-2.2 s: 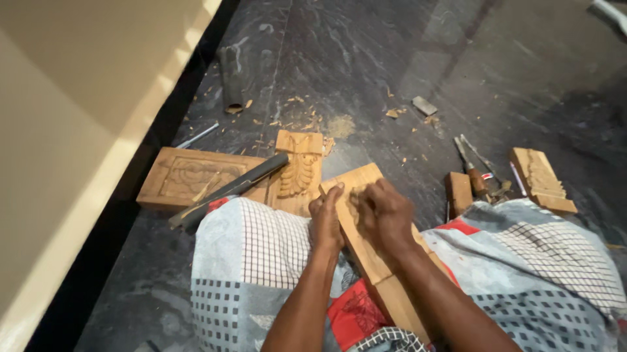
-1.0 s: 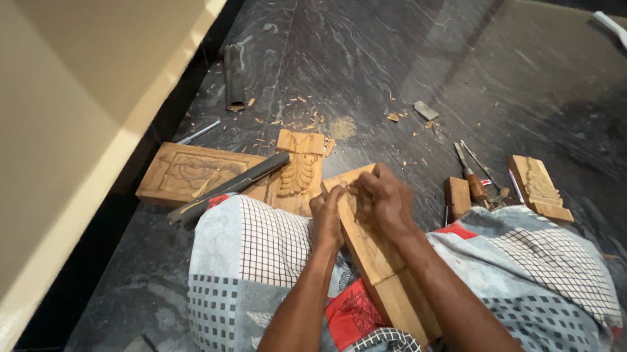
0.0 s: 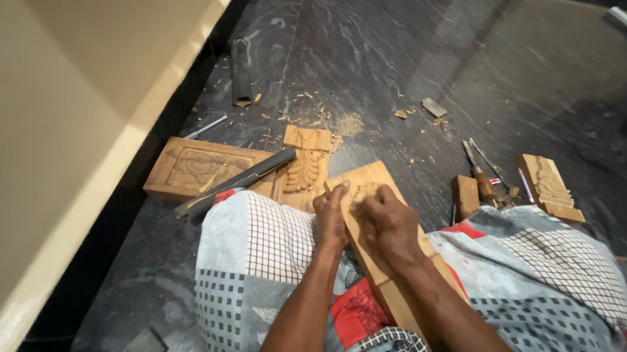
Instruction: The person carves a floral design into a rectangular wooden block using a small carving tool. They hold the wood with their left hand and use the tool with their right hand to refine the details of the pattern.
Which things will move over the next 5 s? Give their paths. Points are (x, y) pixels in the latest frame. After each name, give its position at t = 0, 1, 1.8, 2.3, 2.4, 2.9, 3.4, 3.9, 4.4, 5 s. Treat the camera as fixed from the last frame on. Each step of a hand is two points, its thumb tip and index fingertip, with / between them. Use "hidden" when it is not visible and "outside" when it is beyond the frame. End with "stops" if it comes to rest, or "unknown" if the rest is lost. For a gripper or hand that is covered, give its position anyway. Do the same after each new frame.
small dark carving tool: (357, 208) (357, 188) (360, 186) (361, 196) (372, 197) (428, 198) (421, 186) (361, 195) stops
right hand: (362, 197)/(361, 199) (363, 198)/(370, 202) (363, 192)/(370, 198) (367, 196)/(373, 201) (376, 179)/(380, 184) (440, 190)/(438, 200) (422, 190)/(419, 194) (362, 190)/(374, 194) (374, 185)/(380, 190) (363, 188)/(373, 193)

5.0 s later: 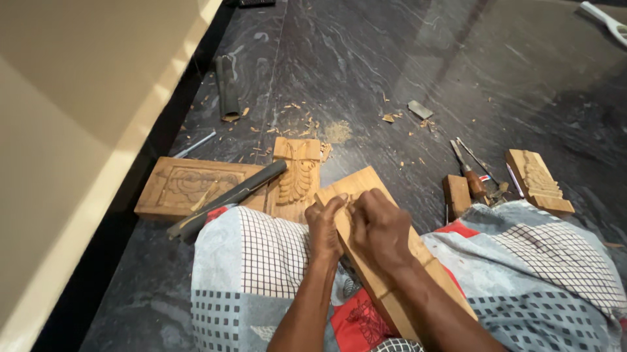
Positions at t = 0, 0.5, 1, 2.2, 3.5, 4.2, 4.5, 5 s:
small dark carving tool: (353, 203) (351, 206) (350, 203) (358, 203) hidden (396, 182) (382, 185) (356, 198)
right hand: (353, 198)/(362, 202) (350, 200)/(357, 205) (350, 203)/(359, 206) (357, 194)/(365, 198) (356, 196)/(362, 199) (398, 176)/(402, 181) (386, 186)/(387, 190) (358, 195)/(368, 202)

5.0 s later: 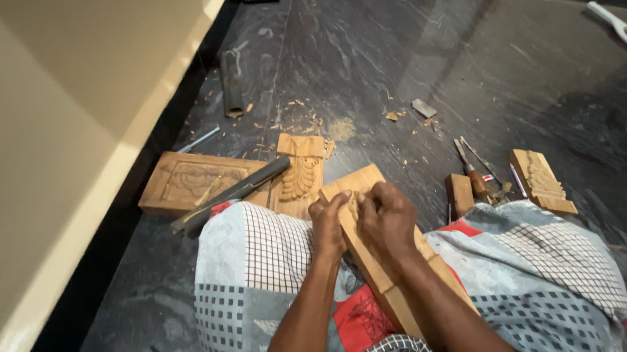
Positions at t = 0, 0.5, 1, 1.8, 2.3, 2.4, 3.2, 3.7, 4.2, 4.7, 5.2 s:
rectangular wooden block with carved relief: (391, 252) (393, 254) (390, 257) (387, 259) (389, 256) (388, 256) (391, 256) (390, 257) (390, 247) (417, 228) (406, 250)
small dark carving tool: (362, 196) (362, 205) (375, 198) (392, 188) (361, 204) (362, 200) (361, 206) (375, 179) (413, 188) (402, 202) (390, 217)
left hand: (346, 193)/(345, 195) (346, 196)/(347, 192) (342, 195)/(339, 196) (344, 197)/(343, 193) (346, 194)/(345, 196) (344, 194)/(345, 192) (346, 196)/(347, 195) (342, 195)/(342, 193) (335, 185)/(337, 180) (328, 187)/(344, 174) (332, 210)/(355, 190)
right hand: (363, 192)/(373, 200) (359, 195)/(369, 203) (360, 191)/(369, 199) (394, 186)/(399, 194) (358, 200)/(365, 210) (361, 198)/(366, 209) (357, 200)/(362, 209) (374, 175)/(376, 183) (413, 181)/(415, 184) (459, 203)/(461, 209) (394, 221)/(394, 219)

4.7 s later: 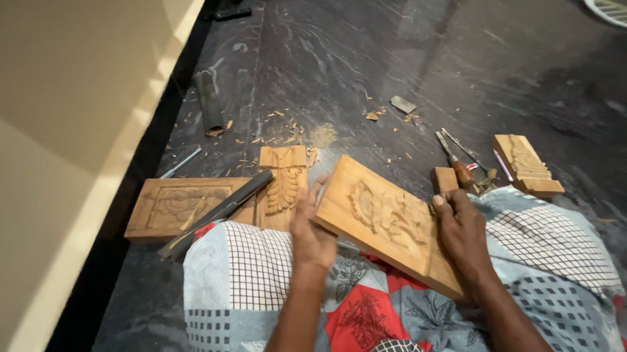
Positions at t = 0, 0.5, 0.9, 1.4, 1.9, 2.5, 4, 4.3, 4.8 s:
rectangular wooden block with carved relief: (400, 229) (389, 253) stops
small dark carving tool: (380, 205) (369, 223) (324, 238) hidden hidden (323, 227) hidden hidden hidden
left hand: (306, 198)/(322, 182) (312, 220)/(334, 197) (314, 230)/(321, 212) (318, 221)/(323, 211) (317, 221)/(322, 209) (319, 224)/(322, 207) (318, 222)/(317, 202) stops
right hand: (439, 200)/(443, 204) (372, 226)/(373, 224) (328, 241)/(335, 236) (330, 235)/(338, 242) (326, 235)/(339, 241) stops

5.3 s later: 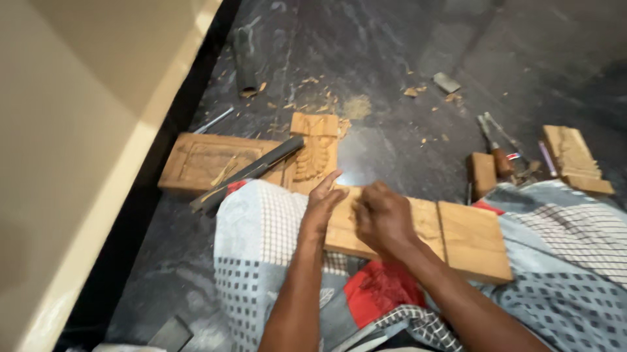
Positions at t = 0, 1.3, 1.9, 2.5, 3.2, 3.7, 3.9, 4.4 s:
small dark carving tool: hidden (358, 190) (351, 196) (348, 190) (355, 211) (349, 195) (365, 189) (407, 173)
right hand: (353, 199)/(361, 202) (354, 195)/(362, 194) (353, 199)/(366, 204) (357, 200)/(367, 203) (352, 204)/(362, 206) (359, 207)/(367, 207) (360, 206)/(365, 206) (410, 170)/(411, 175)

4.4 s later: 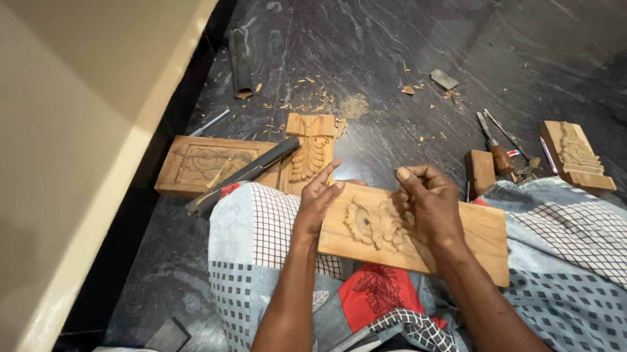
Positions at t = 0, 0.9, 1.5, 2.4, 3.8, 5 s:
small dark carving tool: (400, 175) (355, 197) (356, 207) (346, 201) (349, 203) (406, 184)
right hand: (402, 172)/(404, 177) (358, 199)/(361, 197) (351, 203)/(355, 203) (351, 204)/(353, 202) (356, 204)/(357, 201) (406, 183)/(407, 184)

